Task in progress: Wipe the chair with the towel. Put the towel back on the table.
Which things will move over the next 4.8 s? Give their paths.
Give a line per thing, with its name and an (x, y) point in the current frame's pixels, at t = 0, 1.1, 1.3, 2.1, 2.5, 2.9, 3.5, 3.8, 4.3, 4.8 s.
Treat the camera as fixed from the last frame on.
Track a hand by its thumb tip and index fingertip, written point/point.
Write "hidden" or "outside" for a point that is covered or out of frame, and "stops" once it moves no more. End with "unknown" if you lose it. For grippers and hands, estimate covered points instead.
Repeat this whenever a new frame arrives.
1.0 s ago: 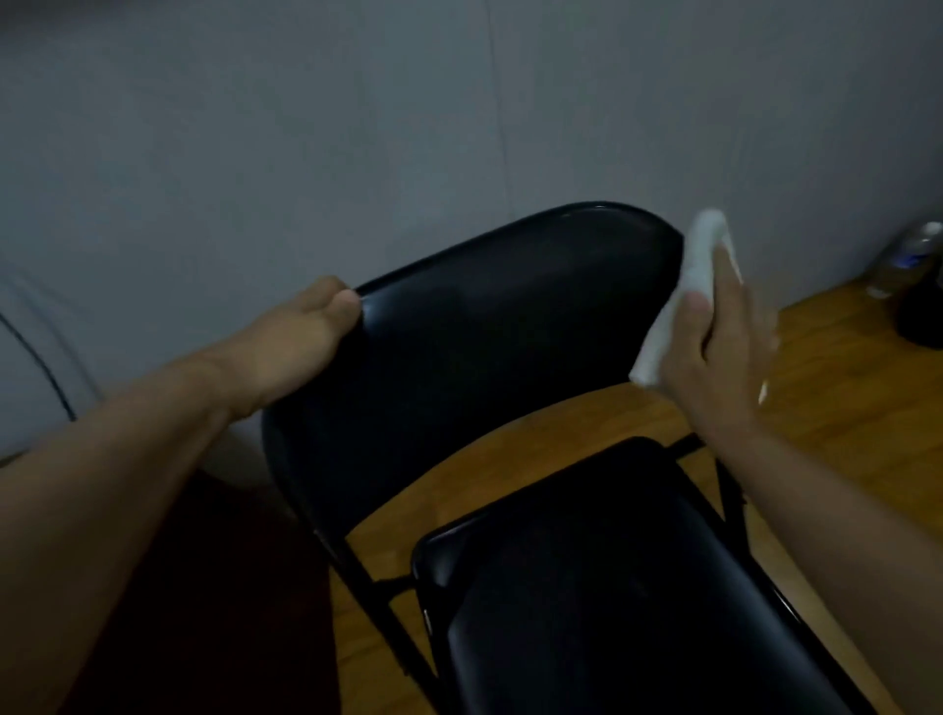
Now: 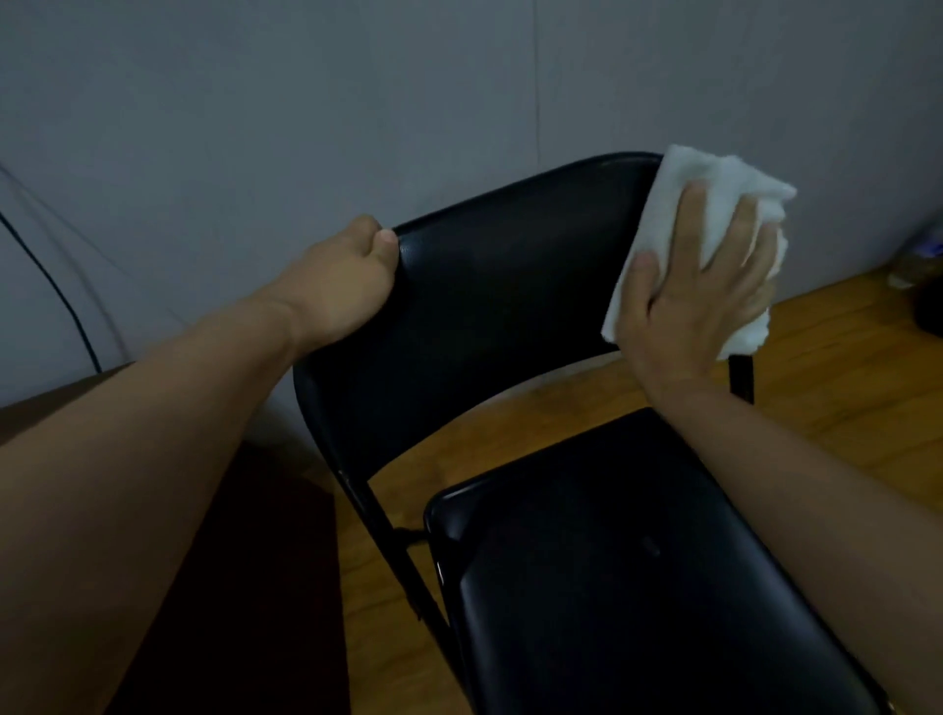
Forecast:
white towel: (701, 248) (612, 184) (592, 192) (594, 145) (461, 124) hidden hidden hidden hidden hidden
left hand: (390, 226)/(386, 258) (387, 224)/(384, 254) (384, 224)/(382, 262) (458, 300)/(474, 280) (419, 131)/(489, 177) unknown
right hand: (654, 243)/(706, 187) (547, 184)/(560, 135) (497, 200)/(531, 154) (573, 210)/(543, 155) (556, 113)/(474, 73) unknown

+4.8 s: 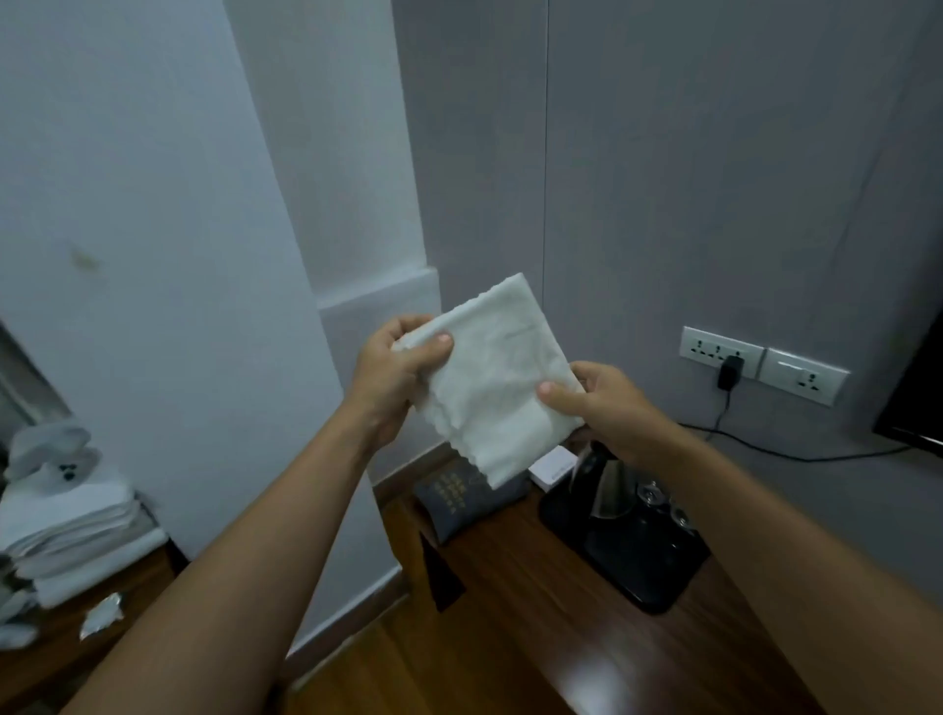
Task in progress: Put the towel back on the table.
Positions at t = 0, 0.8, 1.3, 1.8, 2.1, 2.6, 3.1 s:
white towel: (491, 379) (512, 396) (510, 496) (508, 544) stops
left hand: (452, 345)/(440, 331) (521, 359)/(515, 363) (534, 478)/(537, 476) (526, 524)/(534, 516) (506, 534)/(522, 516) (492, 565)/(518, 517) (497, 568)/(521, 518)
right hand: (538, 387)/(537, 388) (523, 421)/(526, 421) (503, 523)/(507, 523) (500, 556)/(514, 581) (495, 551)/(536, 525) (496, 563)/(537, 526) (501, 567)/(530, 536)

